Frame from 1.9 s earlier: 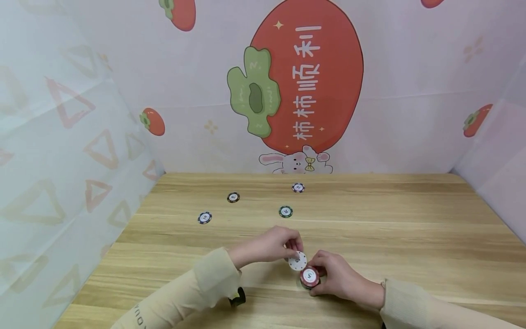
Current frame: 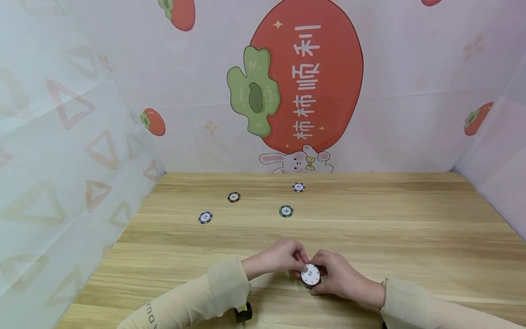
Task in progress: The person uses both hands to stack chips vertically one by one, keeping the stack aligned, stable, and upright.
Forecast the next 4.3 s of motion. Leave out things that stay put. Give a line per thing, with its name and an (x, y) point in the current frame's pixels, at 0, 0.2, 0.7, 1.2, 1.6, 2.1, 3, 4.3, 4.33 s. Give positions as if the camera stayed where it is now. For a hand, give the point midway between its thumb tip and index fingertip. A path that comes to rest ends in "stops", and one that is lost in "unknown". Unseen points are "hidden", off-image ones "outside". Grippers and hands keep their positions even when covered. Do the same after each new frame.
left hand: (303, 271) (302, 271) (301, 257) (288, 230) (286, 220) (284, 211) stops

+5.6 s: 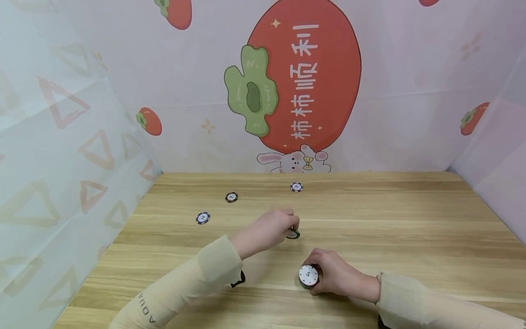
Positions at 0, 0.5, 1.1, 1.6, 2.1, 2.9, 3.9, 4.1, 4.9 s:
green poker chip marked 20: (293, 233) (295, 250) (300, 264) (303, 269) (307, 273) stops
left hand: (290, 234) (294, 249) (295, 261) (296, 267) (299, 270) (297, 256) (293, 191) (294, 187) (294, 184)

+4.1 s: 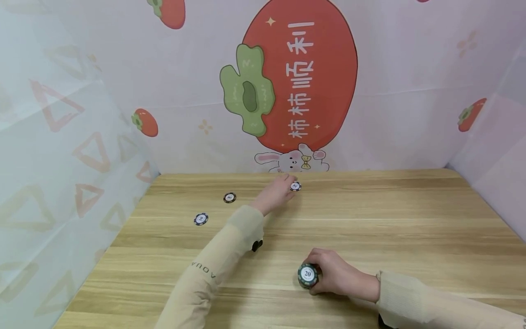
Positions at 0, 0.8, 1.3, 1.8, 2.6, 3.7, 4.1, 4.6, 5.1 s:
blue poker chip marked 10: (295, 186) (295, 186) (297, 187) (295, 190) (294, 196) (297, 211) (297, 221) (297, 234) (292, 249)
left hand: (292, 187) (292, 183) (296, 186) (293, 193) (290, 195) (296, 211) (294, 220) (292, 232) (291, 249)

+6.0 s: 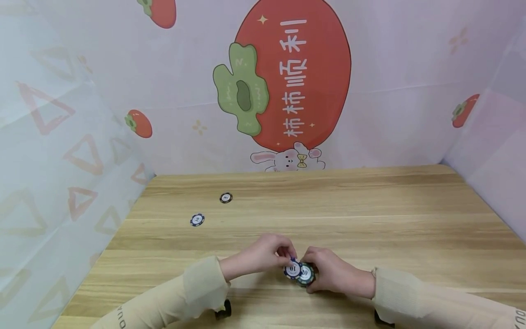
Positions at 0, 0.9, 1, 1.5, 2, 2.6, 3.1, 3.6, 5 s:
blue poker chip marked 10: (293, 269) (301, 271) (302, 271) stops
left hand: (291, 264) (294, 269) (295, 270) (296, 270) (295, 264) (272, 231) (248, 203) (233, 192) (224, 197)

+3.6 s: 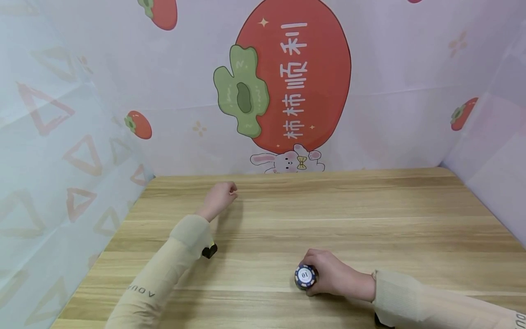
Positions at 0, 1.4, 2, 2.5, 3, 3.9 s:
black poker chip marked 100: hidden (228, 198) (229, 197) (238, 200) (249, 206) (265, 227)
left hand: (232, 194) (224, 198) (225, 196) (233, 199) (243, 205) (258, 227)

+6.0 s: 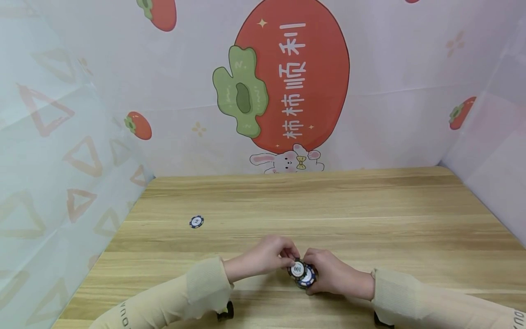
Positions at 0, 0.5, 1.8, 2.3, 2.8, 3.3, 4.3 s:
left hand: (293, 265) (294, 269) (269, 248) (240, 228) (216, 219) (198, 219) (193, 223)

